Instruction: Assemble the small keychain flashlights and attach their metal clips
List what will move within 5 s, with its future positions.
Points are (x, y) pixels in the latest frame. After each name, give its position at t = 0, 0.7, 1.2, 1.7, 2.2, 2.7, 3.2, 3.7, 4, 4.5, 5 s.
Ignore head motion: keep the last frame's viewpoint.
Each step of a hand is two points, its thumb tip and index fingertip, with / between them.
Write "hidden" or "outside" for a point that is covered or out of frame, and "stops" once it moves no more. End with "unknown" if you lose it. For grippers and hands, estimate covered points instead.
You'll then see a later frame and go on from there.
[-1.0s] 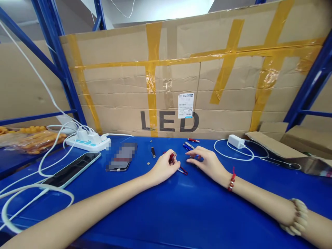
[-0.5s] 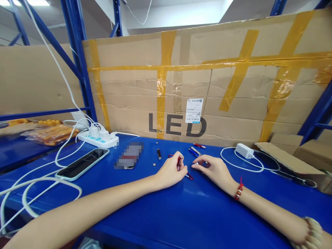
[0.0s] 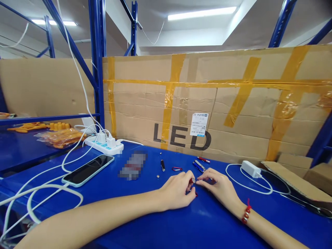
red mini flashlight body: (190, 184) (191, 178) (194, 180) (195, 178) (197, 183) (194, 186) (193, 184) (192, 180) (190, 177) (184, 169) (182, 168)
silver button battery: (197, 181) (201, 174) (198, 181) (200, 177) (201, 183) (199, 187) hidden hidden hidden hidden hidden
left hand: (193, 189)/(193, 186) (195, 178)/(195, 182) (196, 181)/(197, 184) (196, 180)/(198, 184) (197, 184)/(201, 187) (196, 188)/(200, 189) (196, 186)/(202, 187) (195, 182)/(197, 184) (193, 178)/(196, 179) (188, 170)/(192, 172) (187, 168)/(190, 170)
right hand: (197, 180)/(198, 182) (203, 173)/(200, 173) (201, 179)/(200, 182) (201, 177)/(200, 178) (200, 184)/(203, 187) (197, 189)/(200, 192) (196, 186)/(201, 194) (196, 180)/(201, 189) (198, 177)/(198, 178) (196, 181)/(195, 178) (194, 184)/(199, 184)

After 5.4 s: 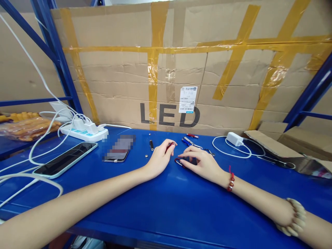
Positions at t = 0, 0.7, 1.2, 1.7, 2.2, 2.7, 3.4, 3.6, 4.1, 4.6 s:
red mini flashlight body: (170, 145) (172, 150) (172, 151) (176, 155) (177, 157) (178, 154) stops
small flashlight end cap: hidden (181, 160) (181, 160) (186, 153) (182, 156) (185, 150) stops
left hand: (174, 144)/(178, 145) (179, 150)/(179, 150) (180, 152)/(180, 151) (182, 157)/(186, 157) (184, 160)/(187, 163) (183, 156)/(186, 158) (181, 155)/(183, 156) (179, 152)/(181, 155) (180, 153)/(181, 156) (181, 154)/(184, 156)
right hand: (182, 160)/(178, 159) (180, 164)/(183, 164) (182, 163)/(182, 164) (187, 151)/(186, 153) (182, 155)/(183, 157) (187, 150)/(185, 152) (187, 153)/(184, 153) (189, 152)/(182, 151) (186, 155)/(178, 154) (186, 153)/(183, 153)

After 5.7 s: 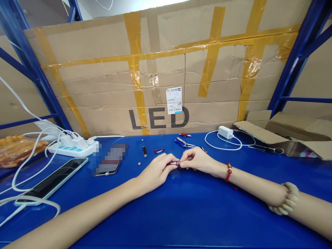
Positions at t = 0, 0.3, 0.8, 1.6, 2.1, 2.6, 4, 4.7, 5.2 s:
red mini flashlight body: (174, 163) (173, 163) (173, 156) (173, 164) (172, 163) (172, 158) (171, 164) (172, 161) (171, 160)
small flashlight end cap: (178, 164) (178, 163) (177, 156) (178, 164) (176, 163) (175, 157) (176, 164) (176, 160) (175, 160)
left hand: (176, 164)/(181, 166) (176, 164)/(183, 163) (173, 157)/(179, 157) (174, 164)/(178, 167) (175, 164)/(179, 166) (172, 158)/(178, 157) (173, 165)/(172, 169) (174, 163)/(180, 155) (173, 162)/(178, 160)
right hand: (177, 166)/(180, 167) (176, 163)/(180, 167) (176, 159)/(175, 153) (176, 167)/(181, 168) (173, 161)/(184, 167) (173, 158)/(180, 162) (174, 166)/(183, 168) (172, 161)/(181, 167) (173, 159)/(179, 165)

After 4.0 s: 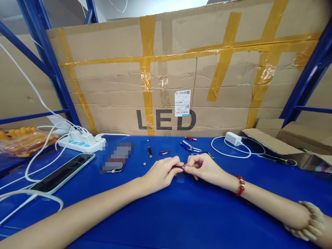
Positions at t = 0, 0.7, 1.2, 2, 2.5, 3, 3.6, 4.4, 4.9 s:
red mini flashlight body: (178, 167) (179, 163) (178, 163) (176, 159) (176, 159) (176, 161) (177, 164) (179, 165) (179, 163)
small flashlight end cap: (184, 167) (183, 163) (182, 163) (180, 161) (179, 160) (180, 159) (181, 162) (183, 166) (182, 163)
left hand: (180, 168)/(178, 172) (181, 166)/(187, 158) (180, 165)/(184, 163) (177, 159)/(181, 162) (177, 160)/(181, 162) (177, 162)/(181, 162) (179, 165)/(182, 162) (181, 167)/(184, 169) (180, 165)/(182, 169)
right hand: (181, 169)/(190, 172) (180, 164)/(188, 170) (180, 162)/(185, 169) (181, 162)/(181, 161) (182, 162)/(178, 160) (181, 160)/(179, 160) (182, 162)/(182, 162) (182, 164)/(186, 164) (181, 160)/(184, 162)

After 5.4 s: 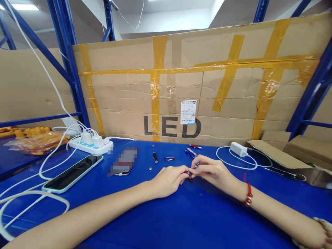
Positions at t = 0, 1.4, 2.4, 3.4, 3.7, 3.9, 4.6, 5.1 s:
right hand: (194, 172)/(192, 179) (189, 173)/(194, 178) stops

